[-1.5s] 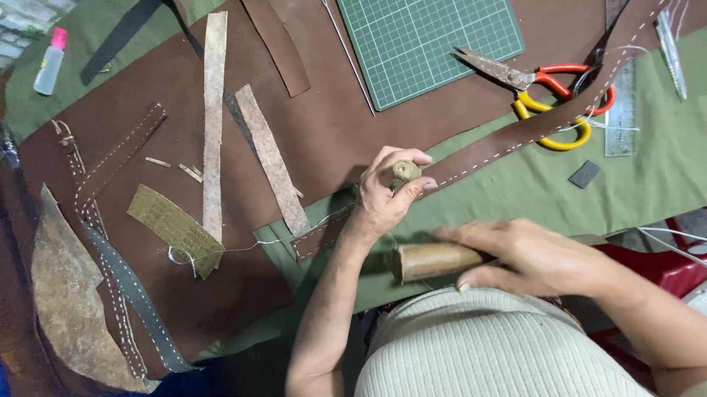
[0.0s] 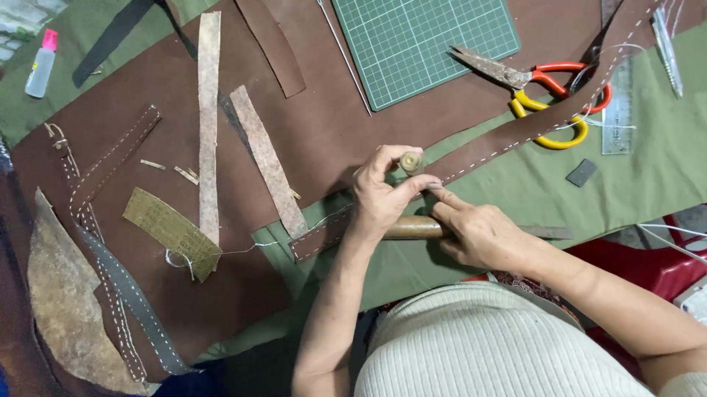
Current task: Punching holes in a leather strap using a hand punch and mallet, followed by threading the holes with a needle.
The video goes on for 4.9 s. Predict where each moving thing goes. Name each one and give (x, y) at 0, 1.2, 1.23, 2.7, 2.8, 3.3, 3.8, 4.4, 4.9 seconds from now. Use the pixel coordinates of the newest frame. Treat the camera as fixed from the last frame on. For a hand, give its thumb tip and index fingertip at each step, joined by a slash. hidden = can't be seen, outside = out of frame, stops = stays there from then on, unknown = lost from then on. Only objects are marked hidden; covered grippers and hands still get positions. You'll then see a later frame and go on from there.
awl with pale wooden handle: (411, 164) (358, 159) (353, 160) (376, 163) (376, 163) (401, 168) hidden hidden (404, 163)
metal file with thick wooden handle: (447, 228) (446, 228) (447, 228) (445, 227) (445, 227) (446, 227) (505, 188) (497, 210) (458, 223)
long brown leather strap with white stitching: (517, 132) (511, 135) (512, 135) (508, 134) (508, 134) (509, 135) (547, 120) (524, 138) (517, 134)
left hand: (438, 177)/(418, 151) (373, 156)/(359, 147) (365, 154)/(353, 145) (392, 163)/(382, 145) (392, 164)/(382, 146) (424, 170)/(410, 147) (406, 186)/(411, 160) (409, 189)/(424, 149) (432, 173)/(409, 151)
right hand: (450, 246)/(446, 227) (447, 246)/(443, 225) (447, 246)/(443, 225) (446, 245)/(445, 224) (446, 245)/(445, 224) (446, 245)/(448, 226) (513, 242)/(511, 158) (472, 241)/(468, 183) (452, 244)/(444, 216)

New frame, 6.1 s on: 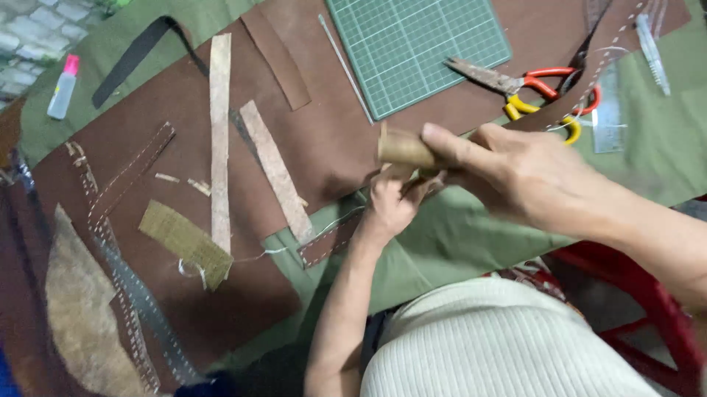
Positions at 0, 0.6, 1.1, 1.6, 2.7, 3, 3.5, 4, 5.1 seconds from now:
awl with pale wooden handle: hidden (421, 177) (424, 158) (416, 171) (375, 163) (380, 164) (381, 163) (402, 170) hidden
metal file with thick wooden handle: (442, 157) (470, 229) (466, 225) (464, 224) (465, 224) (464, 223) (464, 223) (465, 223) (510, 212)
long brown leather strap with white stitching: (528, 122) (516, 136) (516, 135) (512, 138) (510, 140) (509, 139) (509, 140) (510, 140) (518, 141)
left hand: (429, 181)/(416, 177) (440, 189)/(432, 161) (447, 170)/(420, 149) (431, 182)/(429, 163) (392, 165)/(379, 147) (395, 167)/(384, 149) (396, 167)/(385, 150) (421, 172)/(407, 151) (417, 179)/(424, 158)
right hand: (456, 193)/(435, 139) (468, 250)/(455, 227) (464, 245)/(458, 224) (461, 243)/(459, 224) (460, 243)/(459, 224) (460, 243)/(459, 224) (459, 242)/(459, 224) (457, 242)/(458, 223) (495, 241)/(476, 180)

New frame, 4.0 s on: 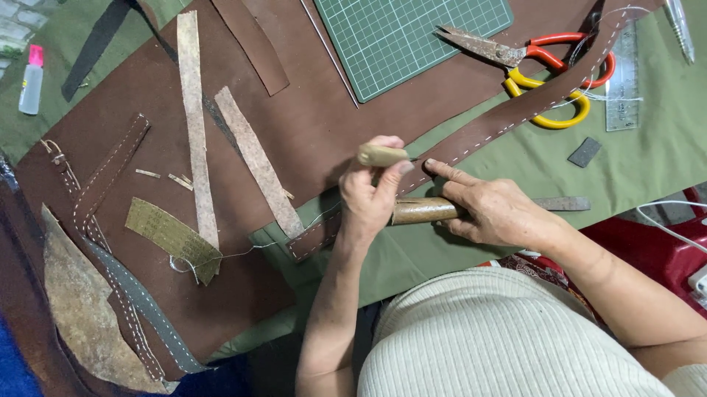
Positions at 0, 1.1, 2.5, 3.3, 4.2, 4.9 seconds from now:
awl with pale wooden handle: (386, 157) hidden (418, 153) (388, 156) (337, 141) (374, 144)
metal file with thick wooden handle: (458, 208) (495, 223) (462, 211) stops
left hand: (406, 158)/(391, 135) (402, 167)/(408, 144) (438, 159)/(424, 134) (426, 156)/(401, 139) (345, 145)/(320, 116) (382, 151)/(361, 120)
right hand: (451, 229)/(451, 208) (481, 248)/(460, 179) (442, 228)/(437, 197) stops

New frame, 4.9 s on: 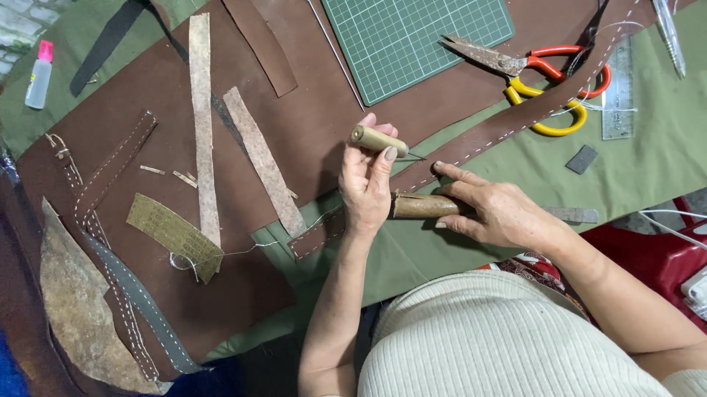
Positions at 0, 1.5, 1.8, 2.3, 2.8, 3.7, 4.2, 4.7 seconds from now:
awl with pale wooden handle: (382, 142) (419, 155) (425, 154) (432, 145) (425, 150) (402, 105) (393, 86) (398, 108)
metal file with thick wooden handle: (464, 207) (535, 146) (512, 122) (502, 29) (490, 27) stops
long brown leather strap with white stitching: (510, 121) (452, 164) (473, 152) (510, 138) (528, 128) (487, 116) (456, 54) (472, 62)
left hand: (389, 149)/(370, 118) (430, 167)/(420, 145) (428, 165)/(428, 137) (447, 165)/(431, 140) (450, 166)/(429, 143) (407, 174)/(393, 175) (333, 107)/(330, 93) (338, 105)/(341, 101)
right hand: (444, 226)/(438, 196) (497, 193)/(497, 107) (488, 157)/(488, 81) (465, 52)/(456, 20) (456, 180)/(416, 169) (494, 167)/(492, 159) (405, 105)/(400, 74) (403, 126)/(398, 99)

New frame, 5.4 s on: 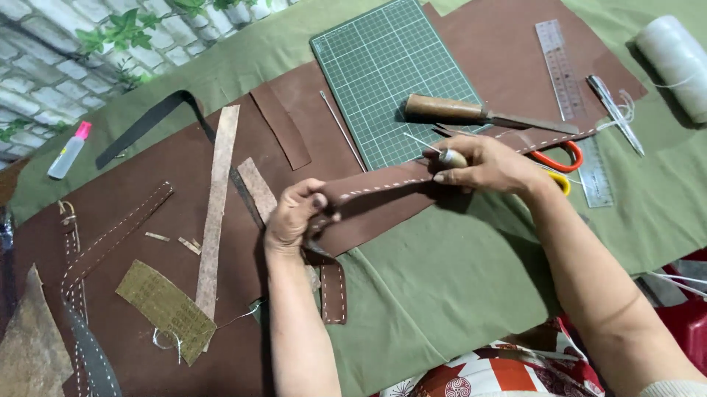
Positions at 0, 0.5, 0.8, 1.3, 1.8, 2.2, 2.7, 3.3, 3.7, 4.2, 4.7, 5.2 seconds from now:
awl with pale wooden handle: (447, 157) (533, 161) (476, 162) (411, 163) (409, 165) (408, 167) (377, 183) (381, 191) (380, 191) (399, 201) (397, 189) (396, 189)
long brown leather strap with white stitching: (425, 171) (426, 185) (430, 142) (421, 130) (429, 124) (431, 123) (417, 129) (415, 129) (415, 128) stops
left hand: (323, 199)/(329, 193) (300, 193)/(308, 190) (354, 202)/(356, 189) (365, 196)/(361, 176) (359, 186)/(363, 180) (370, 192)/(367, 180) (359, 191)/(355, 178) (357, 189)/(353, 176) (356, 189)/(353, 175) (337, 176)/(342, 172) (344, 174)/(345, 167) (351, 173)/(351, 166)
right hand: (441, 177)/(426, 154) (522, 194)/(498, 173) unknown

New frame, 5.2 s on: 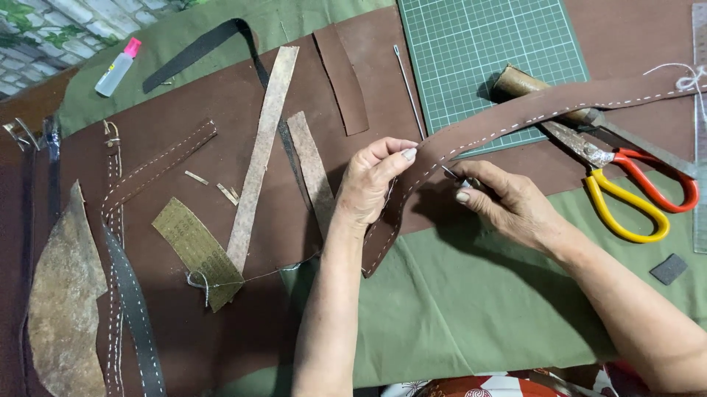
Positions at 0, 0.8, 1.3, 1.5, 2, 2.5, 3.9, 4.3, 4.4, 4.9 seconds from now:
awl with pale wooden handle: (465, 183) (495, 195) hidden hidden hidden hidden hidden hidden (490, 191) hidden
long brown leather strap with white stitching: (503, 118) (536, 121) (559, 119) (571, 115) (569, 117) (571, 118) (586, 122) (579, 121) stops
left hand: (415, 154)/(416, 145) (455, 182)/(462, 171) (477, 198)/(484, 186) (485, 197)/(492, 187) (492, 197)/(497, 193) (494, 190)/(496, 191) (506, 184)/(504, 198) (487, 183)/(491, 194) (487, 185)/(491, 191) (490, 204)/(486, 207)
right hand: (454, 192)/(449, 172) (476, 206)/(470, 172) (507, 181)/(498, 176) (504, 176)/(491, 176) (501, 182)/(493, 178) (501, 180)/(496, 175) (508, 180)/(505, 183) (499, 172)/(494, 176) (500, 169)/(493, 169) (494, 171)/(486, 182)

